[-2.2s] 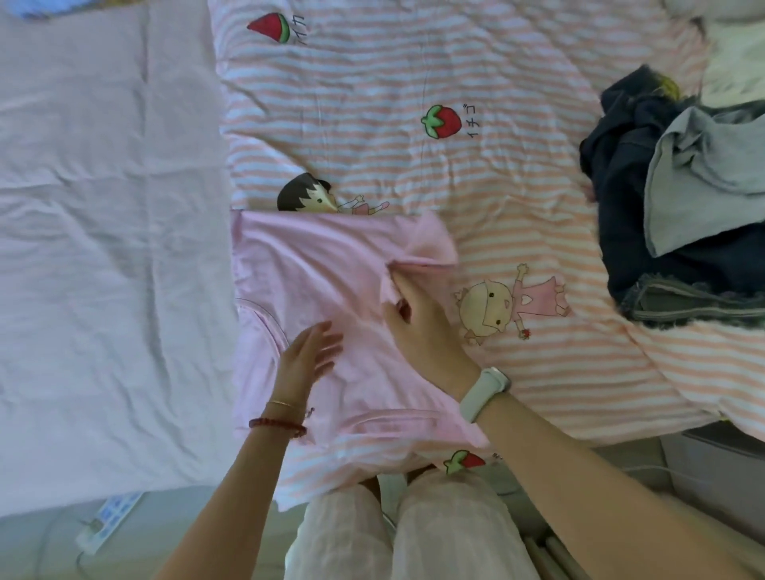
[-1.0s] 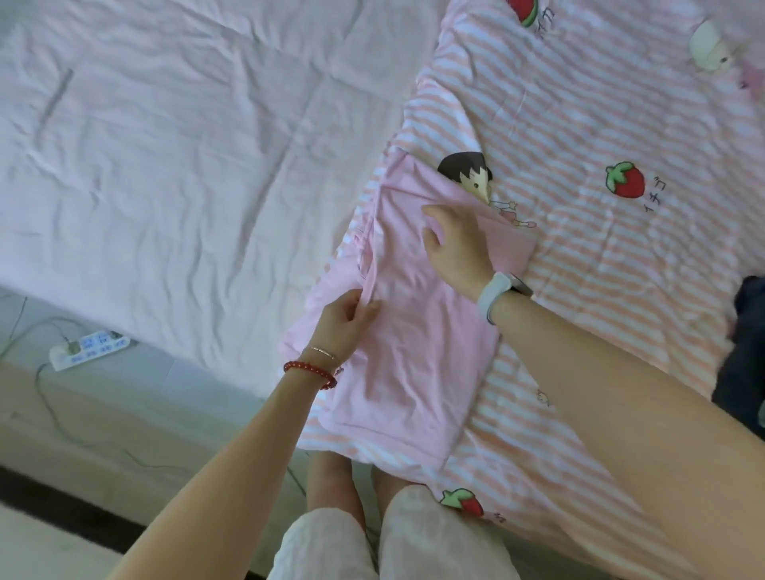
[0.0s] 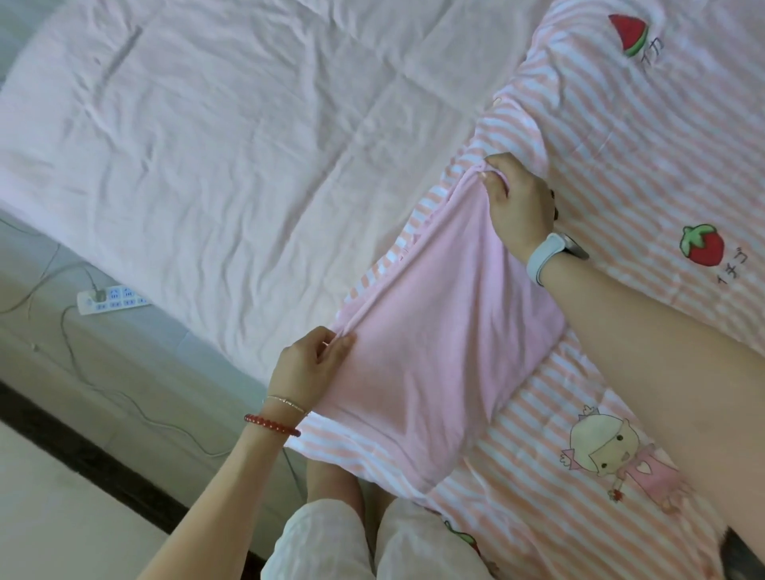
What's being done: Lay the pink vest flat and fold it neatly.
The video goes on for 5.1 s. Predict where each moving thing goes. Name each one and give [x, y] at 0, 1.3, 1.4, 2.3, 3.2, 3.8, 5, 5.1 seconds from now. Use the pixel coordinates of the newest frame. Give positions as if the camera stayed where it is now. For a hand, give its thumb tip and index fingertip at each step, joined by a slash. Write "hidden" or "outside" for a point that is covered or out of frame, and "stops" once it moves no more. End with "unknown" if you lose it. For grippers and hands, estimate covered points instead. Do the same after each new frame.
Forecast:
pink vest: [440, 329] [450, 313] [450, 313] [474, 359] [626, 267] [571, 310] [555, 309] [558, 308]
left hand: [346, 333]/[332, 356] [459, 430]/[469, 396] [457, 421]/[476, 388] [512, 278]/[541, 222] [672, 131]/[670, 130] [491, 296]/[482, 299] [533, 235]/[519, 210] [534, 232]/[528, 208]
right hand: [489, 167]/[482, 164] [558, 275]/[558, 291] [553, 276]/[577, 287] [603, 293]/[591, 271] outside [581, 414]/[582, 390] [631, 349]/[612, 354] [632, 347]/[616, 350]

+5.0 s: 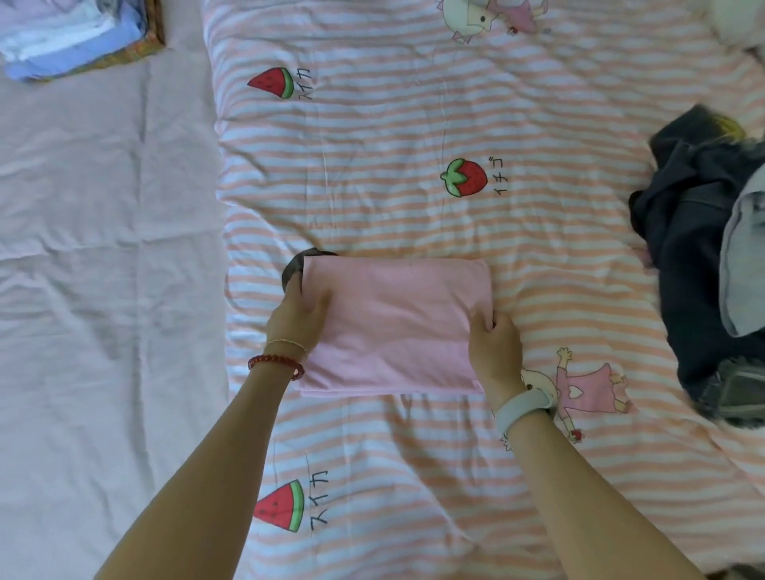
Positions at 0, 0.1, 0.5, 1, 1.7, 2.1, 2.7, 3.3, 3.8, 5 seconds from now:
pink vest: [397, 325] [397, 324] [327, 455] outside outside outside outside outside outside outside
left hand: [325, 287]/[306, 272] [320, 286]/[308, 267] [200, 441]/[190, 413] outside outside outside outside outside outside outside
right hand: [477, 306]/[473, 318] [475, 304]/[471, 313] [419, 406]/[420, 391] outside outside outside outside outside outside outside

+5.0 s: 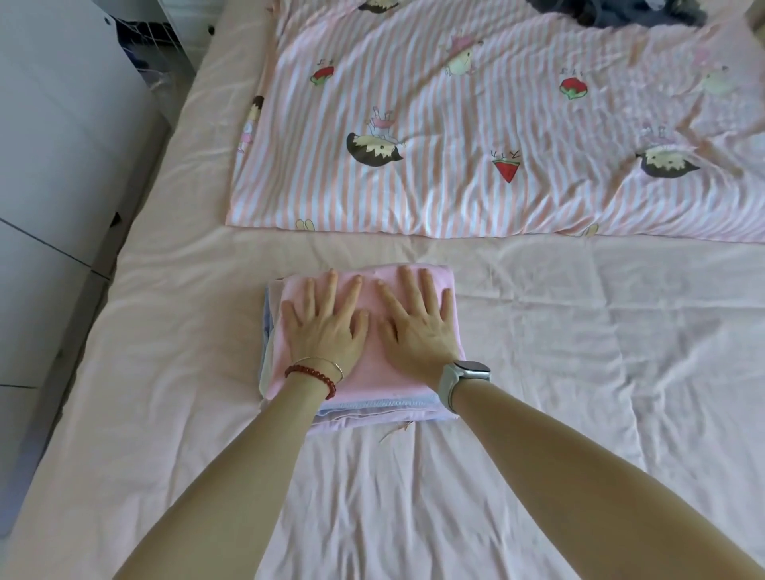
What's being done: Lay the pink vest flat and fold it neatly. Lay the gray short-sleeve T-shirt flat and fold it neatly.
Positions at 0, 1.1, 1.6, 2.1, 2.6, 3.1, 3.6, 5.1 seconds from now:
pink vest: [368, 332] hidden hidden hidden hidden hidden hidden [413, 320]
left hand: [360, 313]/[356, 274] outside outside outside outside outside outside outside
right hand: [382, 314]/[380, 275] outside outside outside outside outside outside outside

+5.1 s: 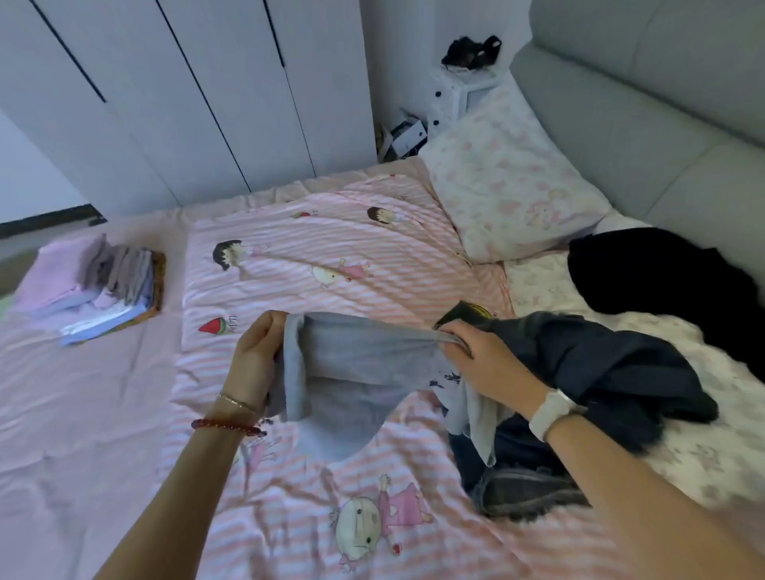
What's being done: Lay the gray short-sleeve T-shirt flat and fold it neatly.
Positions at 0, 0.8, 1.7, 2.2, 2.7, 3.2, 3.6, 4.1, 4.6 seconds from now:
gray short-sleeve T-shirt: [359, 371] [218, 562] [248, 520] outside [244, 495] [297, 488] [295, 505] [297, 506] [300, 498]
left hand: [287, 315]/[288, 336] [79, 541]/[71, 540] [269, 412]/[260, 406] outside [125, 373]/[102, 335] [260, 575]/[225, 566] outside [317, 519]/[313, 478] [337, 460]/[331, 426]
right hand: [439, 341]/[431, 340] [198, 426]/[201, 396] [348, 462]/[350, 468] [250, 577]/[263, 546] [299, 335]/[317, 294] [376, 551]/[382, 557] [397, 565]/[397, 572] [393, 462]/[396, 456] [378, 406]/[377, 405]

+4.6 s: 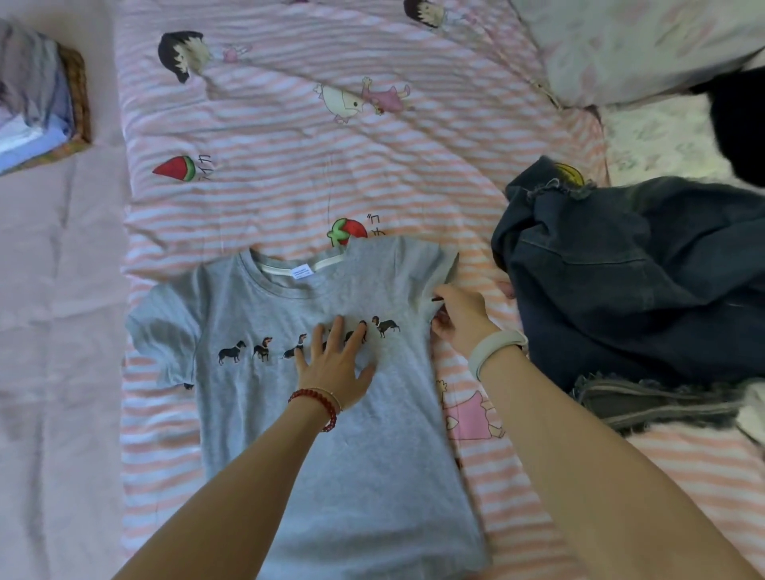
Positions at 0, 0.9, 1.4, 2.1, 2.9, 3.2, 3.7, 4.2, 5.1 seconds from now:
gray short-sleeve T-shirt: [329, 407] [329, 411] [311, 416] [309, 414] [330, 389] [315, 384] [313, 495] [337, 498] [331, 503]
left hand: [374, 361]/[362, 319] [253, 345]/[256, 332] [172, 353]/[166, 367] [218, 368]/[203, 352] [245, 279]/[226, 252] [231, 264]/[218, 261] [186, 534]/[217, 501] outside [230, 444]/[200, 407]
right hand: [434, 297]/[435, 296] [351, 348]/[350, 310] [309, 361]/[322, 321] [289, 315]/[298, 298] [360, 254]/[361, 233] [350, 246]/[359, 248] [414, 459]/[399, 452] outside/[422, 549] [429, 411]/[453, 400]

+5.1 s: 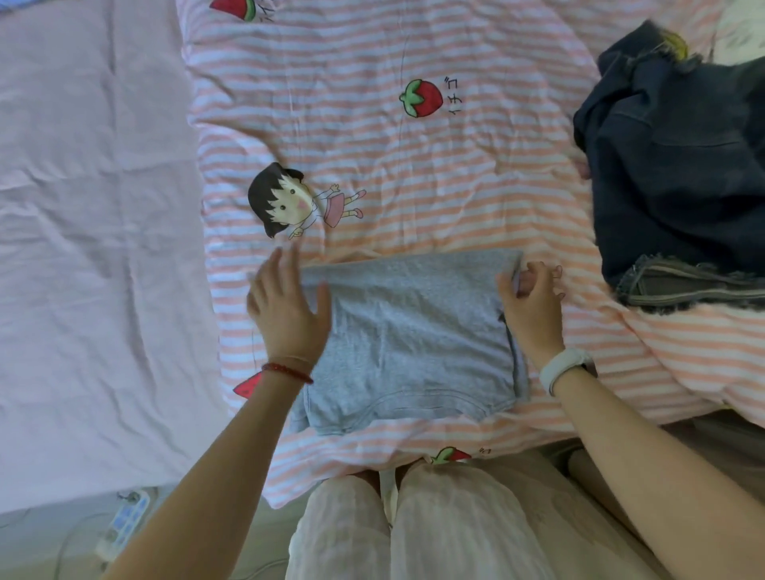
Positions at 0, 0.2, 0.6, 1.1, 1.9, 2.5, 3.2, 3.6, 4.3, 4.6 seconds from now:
gray short-sleeve T-shirt: [406, 338] [401, 339] [362, 346] [340, 354] [349, 347] [339, 341] [375, 304] [266, 388] outside outside
left hand: [321, 281]/[292, 246] [420, 370]/[417, 323] [333, 330]/[345, 322] [321, 347]/[311, 366] [356, 424]/[355, 384] [294, 386]/[302, 385] [311, 294]/[296, 303] [166, 393]/[171, 406] outside outside
right hand: [501, 270]/[519, 267] [487, 323]/[502, 319] [393, 343]/[387, 291] [354, 292]/[344, 267] [315, 320]/[289, 307] [360, 270]/[373, 276] [423, 269]/[428, 283] [338, 339]/[332, 341] outside outside

